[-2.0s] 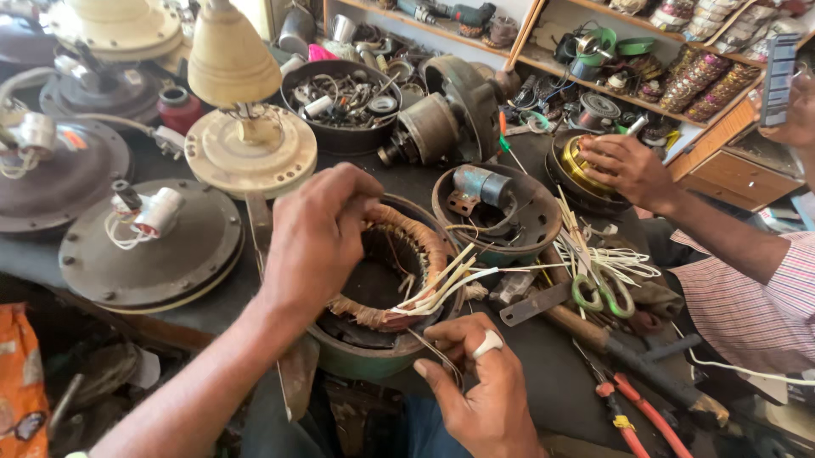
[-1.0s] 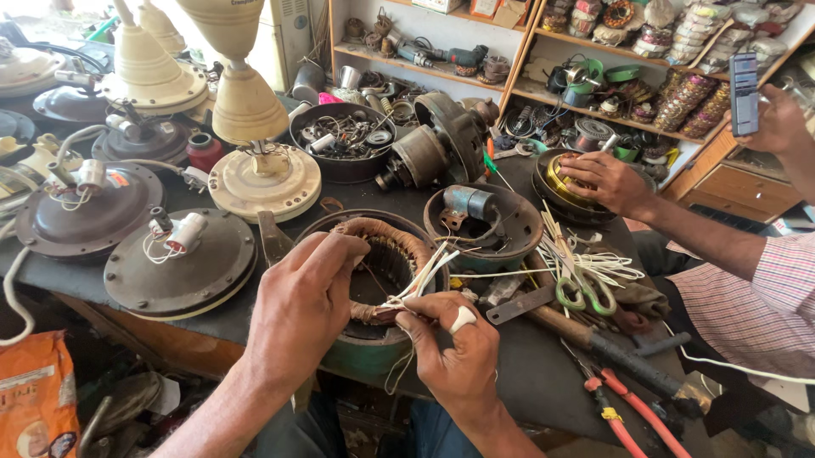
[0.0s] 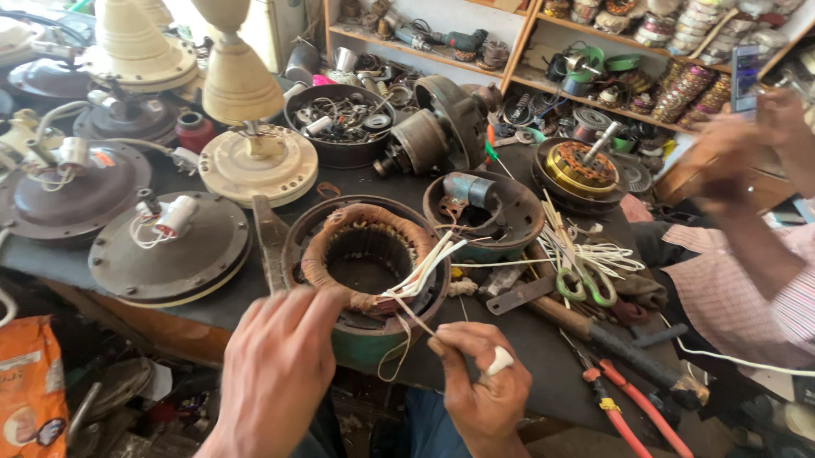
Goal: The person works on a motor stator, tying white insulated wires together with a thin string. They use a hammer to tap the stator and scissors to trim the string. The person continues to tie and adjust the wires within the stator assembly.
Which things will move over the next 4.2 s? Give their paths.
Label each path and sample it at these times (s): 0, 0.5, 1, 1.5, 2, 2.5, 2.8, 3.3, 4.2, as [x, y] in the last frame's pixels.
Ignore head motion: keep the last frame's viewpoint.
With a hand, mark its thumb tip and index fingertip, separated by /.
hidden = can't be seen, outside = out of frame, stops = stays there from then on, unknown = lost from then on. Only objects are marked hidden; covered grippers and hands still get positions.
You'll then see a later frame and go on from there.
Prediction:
thin white string: [397, 346] [399, 345] [404, 345] [408, 338] [488, 379] [491, 382] [492, 384] [491, 382] [377, 333]
left hand: [321, 326]/[339, 292] [350, 265]/[362, 257] [352, 274]/[358, 262] [376, 294]/[385, 281] [385, 350]/[398, 318] [376, 282]/[367, 279] [372, 282]/[366, 277] [372, 283]/[366, 279] [357, 274]/[364, 258]
right hand: [434, 340]/[444, 335] [424, 352]/[433, 308] [422, 313]/[421, 300] [466, 294]/[458, 285] [475, 268]/[467, 267] [469, 274]/[463, 270] [465, 276]/[460, 272] [464, 269]/[458, 267] [422, 354]/[418, 348]

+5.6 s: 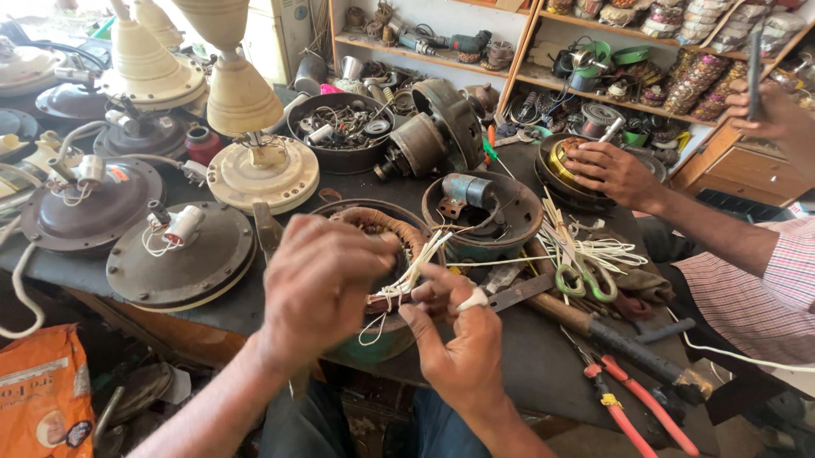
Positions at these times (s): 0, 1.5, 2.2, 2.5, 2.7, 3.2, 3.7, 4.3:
thin white string: [374, 328] [378, 326] [396, 309] [390, 304] [388, 305] [390, 298] [399, 301] [404, 307]
bundle of white insulated stator wires: [415, 267] [420, 266] [417, 267] [418, 266] [422, 262] [423, 252] [427, 259] [423, 264]
left hand: [375, 254]/[379, 264] [379, 296]/[394, 287] [379, 260]/[382, 262] [386, 271]/[388, 267] [382, 268]/[382, 269] [392, 280]/[392, 274] [387, 290]/[392, 267] [387, 304]/[387, 295]
right hand: [405, 306]/[420, 272] [426, 354]/[426, 324] [424, 307]/[422, 304] [423, 297]/[423, 300] [413, 309]/[415, 308] [412, 292]/[414, 290] [406, 292]/[422, 287] [410, 300]/[410, 295]

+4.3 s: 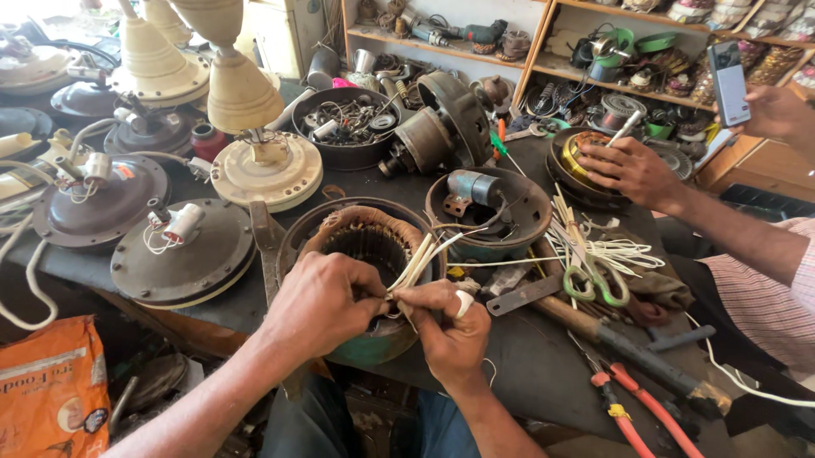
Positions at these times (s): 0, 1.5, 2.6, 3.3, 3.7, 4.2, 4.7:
thin white string: [397, 308] [399, 298] hidden [387, 304] [386, 300] [435, 329] [479, 355]
bundle of white insulated stator wires: [418, 263] [423, 263] [408, 264] [420, 255] [421, 252] [436, 261] [414, 267]
left hand: [379, 305]/[380, 295] [387, 309]/[374, 306] [356, 325]/[364, 318] [375, 296]/[381, 292] [377, 281]/[379, 277] [369, 293]/[384, 287] [369, 305]/[371, 296]
right hand: [404, 301]/[403, 296] [417, 291]/[422, 287] [411, 284]/[411, 283] [409, 290]/[412, 278] [386, 318]/[393, 278] [389, 315]/[389, 287] [550, 318]/[560, 285]

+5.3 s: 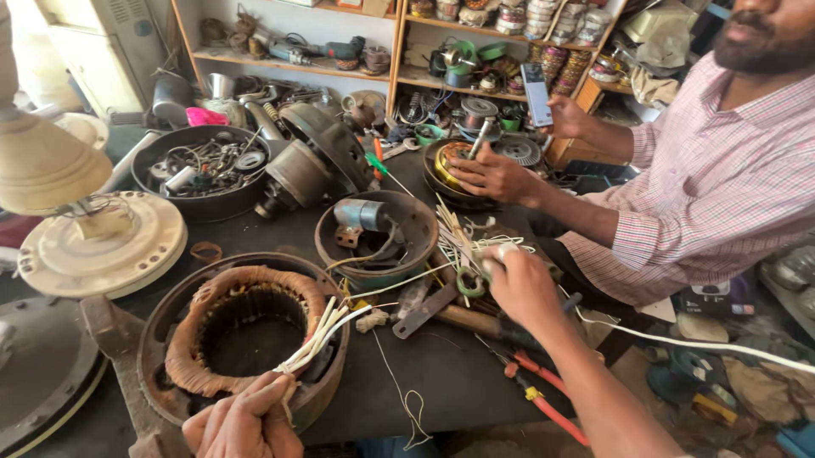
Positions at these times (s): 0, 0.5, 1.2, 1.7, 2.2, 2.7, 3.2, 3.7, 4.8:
bundle of white insulated stator wires: [321, 336] [337, 337] [341, 330] [323, 335] [328, 334] [333, 343] [333, 338] [332, 335] hidden
small wooden-handled hammer: hidden hidden hidden hidden hidden [460, 216] [463, 217] [508, 253] [362, 330]
green-handled scissors: [469, 270] hidden hidden hidden [509, 278] stops
loose bunch of white insulation sleeves: [469, 244] [461, 233] [473, 235] [476, 239] [461, 229] stops
left hand: [275, 385]/[277, 387] [300, 381]/[296, 385] [283, 385]/[283, 396] [284, 379]/[284, 388] [284, 383]/[284, 386] [297, 391]/[289, 381] [301, 390]/[292, 386] [286, 397]/[293, 387] unknown
right hand: [486, 263]/[481, 256] [468, 276]/[475, 257] [501, 282]/[510, 271] [463, 276]/[474, 262] [457, 222]/[473, 202] [482, 215]/[475, 200] [481, 232]/[477, 210] [490, 220]/[488, 230] [410, 312]/[370, 302]

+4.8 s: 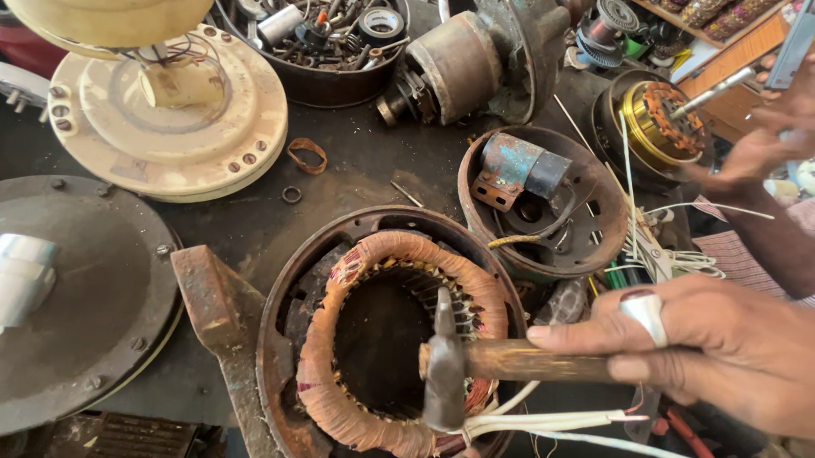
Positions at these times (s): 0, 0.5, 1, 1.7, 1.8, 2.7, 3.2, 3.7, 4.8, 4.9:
thin white string: [542, 434] [542, 434] [542, 434] [542, 434] [542, 434] [542, 434] outside stops
bundle of white insulated stator wires: hidden hidden [529, 405] [548, 418] [507, 435] [536, 418] [566, 426] [576, 414] [543, 391] [551, 387]
small wooden-handled hammer: [535, 361] [524, 346] [530, 342] [710, 375] [652, 430] [714, 380] [720, 396] stops
right hand: [623, 367]/[557, 327] [610, 354]/[542, 321] [601, 352]/[538, 314] outside outside [725, 421]/[753, 385] outside outside/[513, 457] [500, 408]/[490, 406] [491, 405]/[484, 403]

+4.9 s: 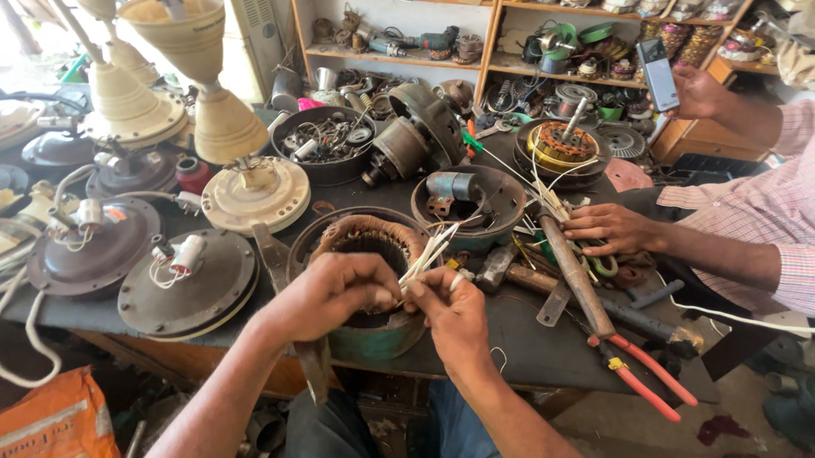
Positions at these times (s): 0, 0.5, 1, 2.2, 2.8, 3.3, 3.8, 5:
thin white string: [498, 359] [501, 357] [495, 363] [495, 368] [491, 360] [398, 304] [390, 299] [391, 297]
left hand: [388, 296]/[395, 289] [396, 295]/[393, 284] [394, 292]/[389, 287] [395, 289]/[393, 284] [395, 285]/[389, 281] [387, 275]/[381, 270] [379, 273]/[382, 268] [385, 285]/[385, 283]
right hand: [411, 284]/[410, 288] [395, 289]/[396, 284] [405, 297]/[408, 283] [406, 300]/[405, 288] [382, 307]/[401, 291] [432, 321]/[433, 317] [415, 320]/[418, 323] [426, 308]/[424, 309]

